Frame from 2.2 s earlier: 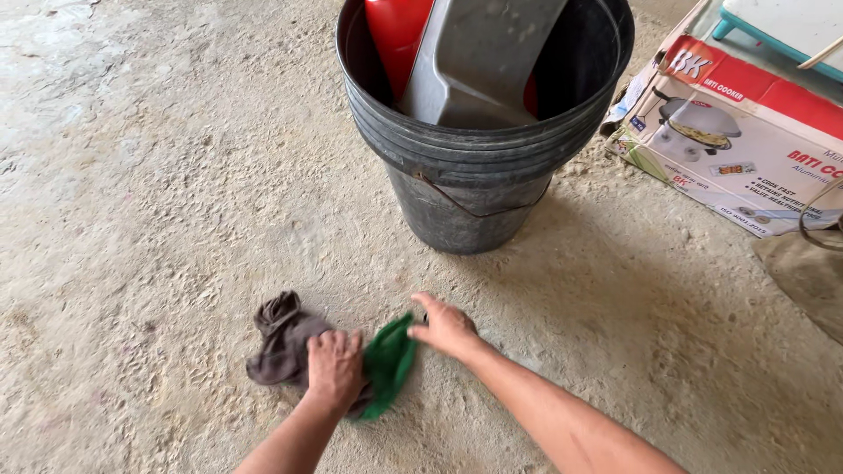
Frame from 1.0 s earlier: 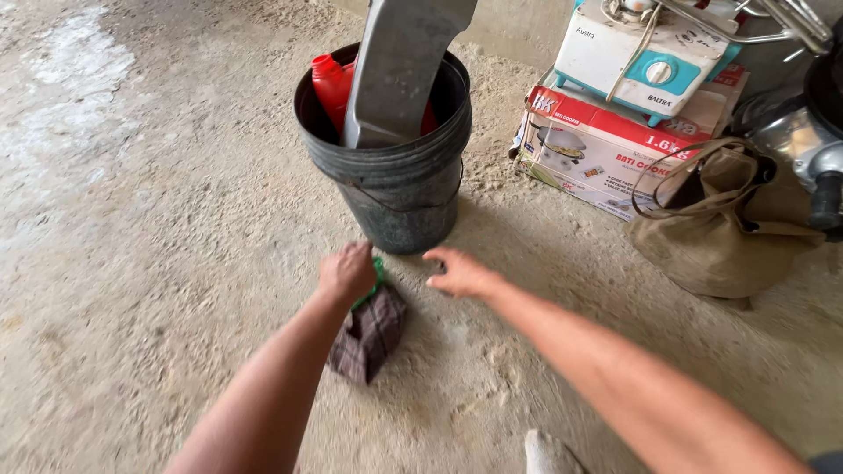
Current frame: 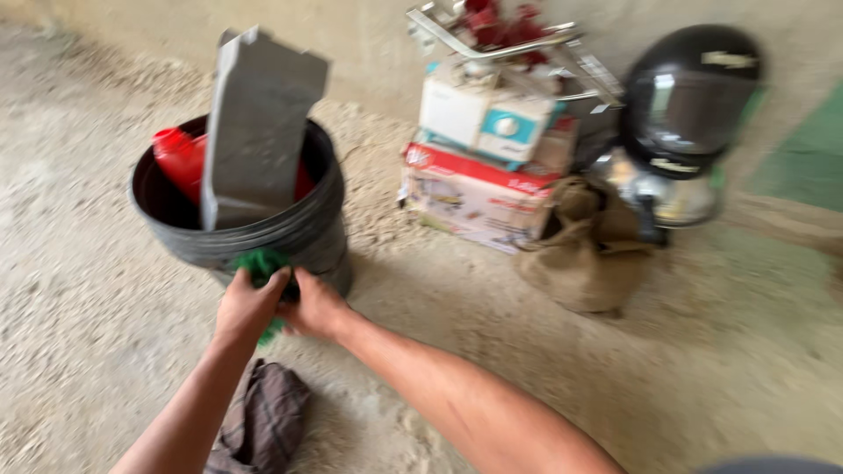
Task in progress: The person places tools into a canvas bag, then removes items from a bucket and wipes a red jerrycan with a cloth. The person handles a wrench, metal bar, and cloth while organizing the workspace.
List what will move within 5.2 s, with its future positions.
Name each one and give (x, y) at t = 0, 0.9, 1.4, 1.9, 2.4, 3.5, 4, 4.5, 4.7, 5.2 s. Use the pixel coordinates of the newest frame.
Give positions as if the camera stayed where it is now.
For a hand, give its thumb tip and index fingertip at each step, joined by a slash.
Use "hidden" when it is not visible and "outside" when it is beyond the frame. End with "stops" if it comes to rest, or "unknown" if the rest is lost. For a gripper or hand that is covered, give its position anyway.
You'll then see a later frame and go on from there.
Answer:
green cloth: (263, 273) (542, 194) (551, 240) (570, 237) (568, 296) (602, 237) hidden hidden hidden hidden
khaki canvas bag: (584, 250) (584, 250) (584, 250) (600, 283) (611, 275) (601, 288) (594, 284) (610, 269) (614, 273) (626, 284)
left hand: (284, 272)/(260, 278) (553, 206)/(524, 174) (548, 267)/(528, 227) (555, 213)/(544, 236) (595, 247)/(566, 234) (574, 225)/(578, 241) (569, 228)/(559, 241) (548, 224)/(543, 232) (558, 221)/(567, 221) (576, 276)/(588, 255)
right hand: (274, 302)/(279, 282) (545, 226)/(553, 209) (569, 261)/(572, 249) (592, 262)/(595, 253) (598, 319)/(603, 323) (616, 267)/(625, 273) (608, 308)/(605, 312) (628, 221)/(623, 187) (613, 222)/(613, 205) (602, 234)/(612, 208)

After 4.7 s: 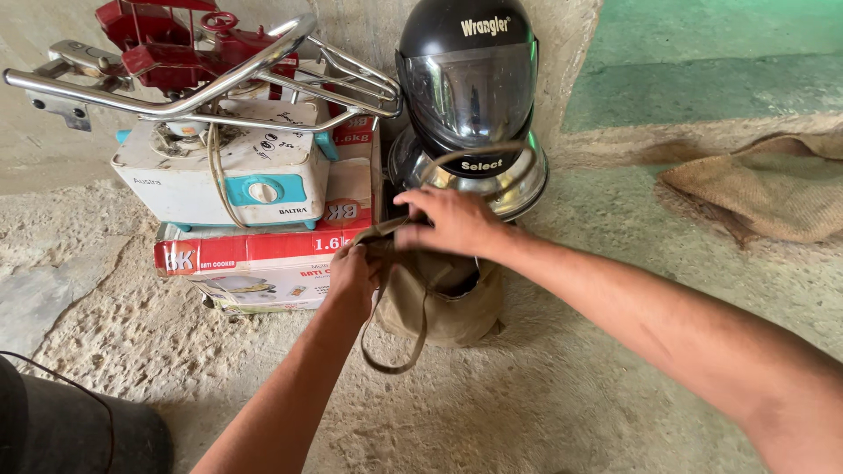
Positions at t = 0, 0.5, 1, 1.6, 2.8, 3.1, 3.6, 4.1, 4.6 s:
khaki canvas bag: (439, 283) (457, 280) (347, 345) stops
black plastic bucket: (76, 424) (76, 424) (76, 424) (76, 424) outside outside outside outside outside
left hand: (363, 245)/(374, 237) (410, 290)/(413, 259) (289, 331)/(278, 298) outside outside outside outside outside outside
right hand: (409, 235)/(406, 207) (415, 232)/(413, 198) (297, 313)/(291, 287) outside outside outside outside (133, 341)/(151, 342) (198, 415)/(216, 357)

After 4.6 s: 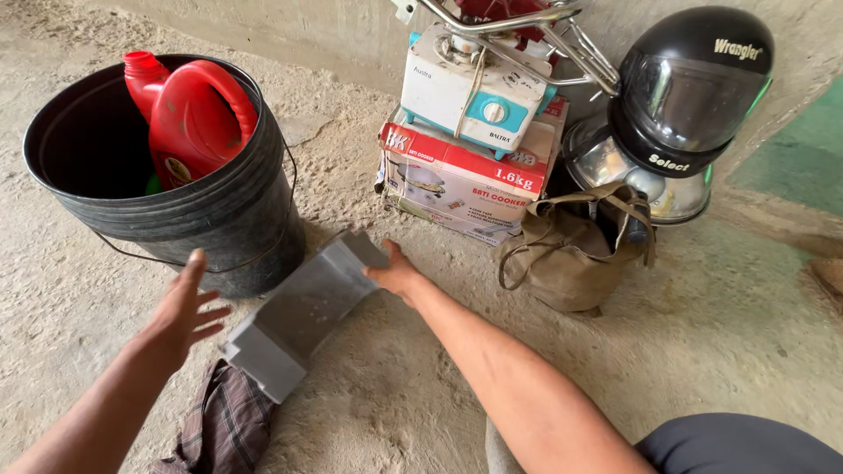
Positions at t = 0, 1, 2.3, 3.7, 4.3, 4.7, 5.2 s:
black plastic bucket: (171, 178) (179, 184) (75, 217) (132, 203) (105, 203) (96, 240) (85, 223)
gray molded plastic panel: (306, 313) (255, 307) stops
red jerrycan: (195, 121) (195, 121) (272, 80) (275, 185) stops
white plastic ring frame: hidden hidden hidden (125, 246) (96, 258) (44, 259) (10, 265)
rusty red toy truck: hidden hidden hidden hidden (166, 246) (126, 249) (101, 249)
left hand: (193, 254)/(188, 273) (117, 214)/(98, 225) outside (215, 270)/(226, 219) (6, 277)/outside outside outside
right hand: (365, 266)/(387, 236) (214, 240)/(188, 213) (342, 55)/(368, 57) (204, 162)/(265, 144) (205, 238)/(204, 251) (206, 286)/(214, 268) (160, 239)/(169, 204)

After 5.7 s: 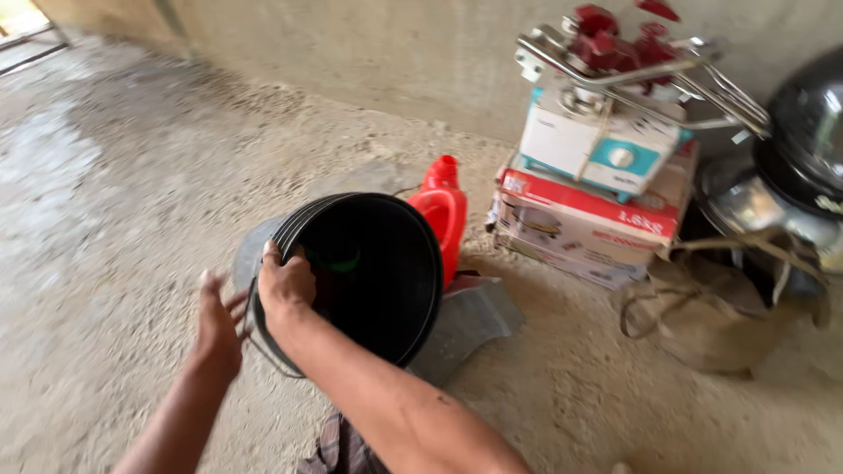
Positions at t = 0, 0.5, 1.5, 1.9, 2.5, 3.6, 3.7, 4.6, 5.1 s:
brown plaid cloth: (336, 450) (336, 450) (336, 450) (336, 450) (336, 450) (336, 450) (336, 450) (336, 450) outside
black plastic bucket: (342, 283) (238, 285) (242, 211) (271, 260) (130, 345) (147, 353) stops
green toy car: (336, 261) (353, 278) (382, 306) stops
left hand: (202, 284)/(224, 283) (199, 336)/(245, 354) (242, 336)/(251, 353) (154, 303)/(144, 322) (61, 397)/(53, 452) (305, 355)/(326, 350) (319, 356)/(334, 363) (340, 382)/(353, 377) (410, 464)/(410, 456)
right hand: (273, 240)/(290, 255) (348, 230)/(316, 242) (359, 185)/(324, 193) (218, 319)/(235, 298) (192, 448)/(168, 407) (331, 432)/(326, 412) (342, 434)/(338, 416) (381, 444)/(371, 429) (404, 414)/(392, 389)

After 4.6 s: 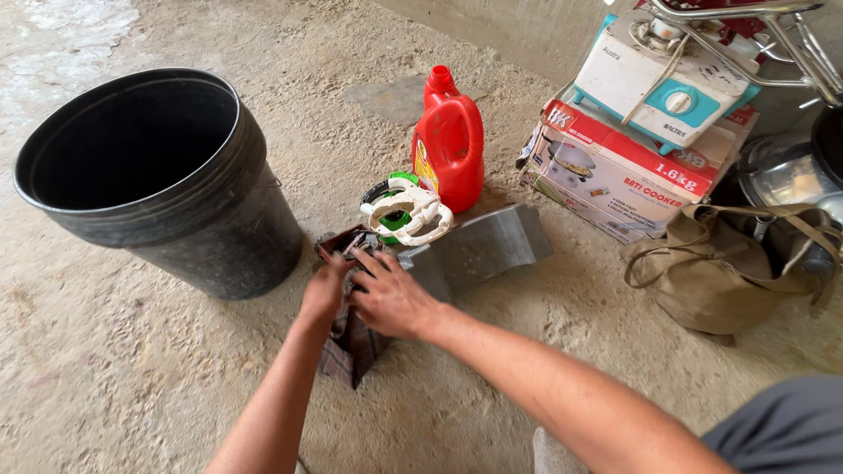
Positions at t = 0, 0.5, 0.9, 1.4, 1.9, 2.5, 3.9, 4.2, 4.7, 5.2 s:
brown plaid cloth: (350, 345) (372, 355) (384, 340) (369, 301) (389, 270) (399, 293) (384, 309) (406, 268) (401, 282) (399, 264)
gray molded plastic panel: (477, 253) (477, 253) (499, 264) (500, 276) stops
white plastic ring frame: (408, 215) (408, 215) (408, 215) (408, 215) (408, 215) (416, 222) (413, 246) (403, 243) (415, 247) (429, 266)
rusty red toy truck: (346, 248) (346, 248) (346, 248) (346, 248) (348, 251) (322, 270) (339, 277) (334, 274) stops
left hand: (339, 255)/(351, 259) (386, 348)/(387, 343) (385, 349)/(354, 311) (343, 278)/(351, 279) (358, 283)/(329, 255) (304, 281)/(305, 296) (337, 292)/(308, 301) (336, 291)/(322, 299) (324, 294)/(310, 301) (325, 292)/(306, 295)
right hand: (366, 314)/(360, 300) (391, 303)/(384, 280) (420, 304)/(420, 291) (381, 292)/(382, 263) (406, 258)/(409, 242) (404, 292)/(401, 271) (399, 305)/(395, 284) (414, 268)/(407, 243) (396, 311)/(387, 296) (408, 265)/(411, 241)

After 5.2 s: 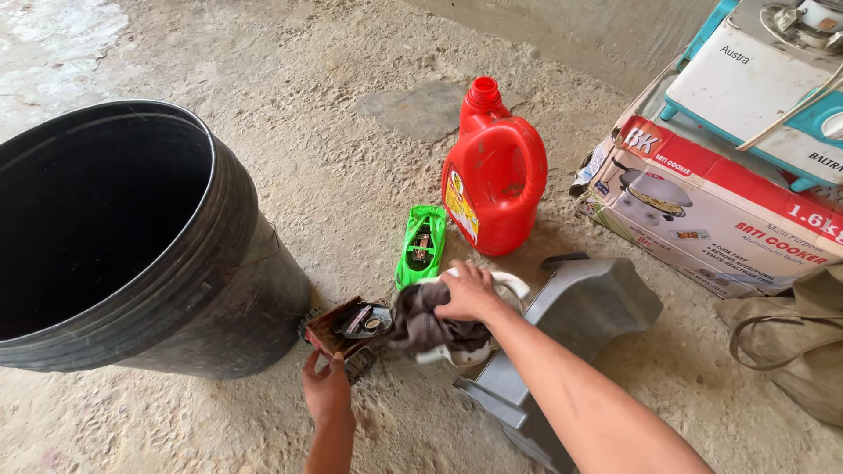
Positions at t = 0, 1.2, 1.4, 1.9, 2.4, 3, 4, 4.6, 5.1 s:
brown plaid cloth: (429, 317) (432, 314) (450, 289) (462, 230) (425, 358) (511, 216) (589, 220) (561, 219) (514, 282)
red jerrycan: (494, 169) (494, 169) (494, 169) (474, 146) (429, 229) (402, 259) (452, 279) (448, 250) (425, 340)
white plastic ring frame: (468, 320) (458, 355) stops
left hand: (338, 353)/(315, 354) (409, 320)/(405, 288) (419, 296)/(409, 268) (426, 283)/(420, 264) (417, 255)/(363, 228) (331, 233)/(304, 204) (374, 317)/(341, 235) (430, 350)/(377, 226) (404, 381)/(399, 295)
right hand: (440, 315)/(442, 281) (426, 314)/(420, 274) (456, 273)/(457, 261) (465, 225)/(467, 199) (444, 355)/(417, 332) (485, 249)/(500, 154) (582, 192)/(560, 223) (606, 202)/(566, 185) (466, 314)/(492, 281)

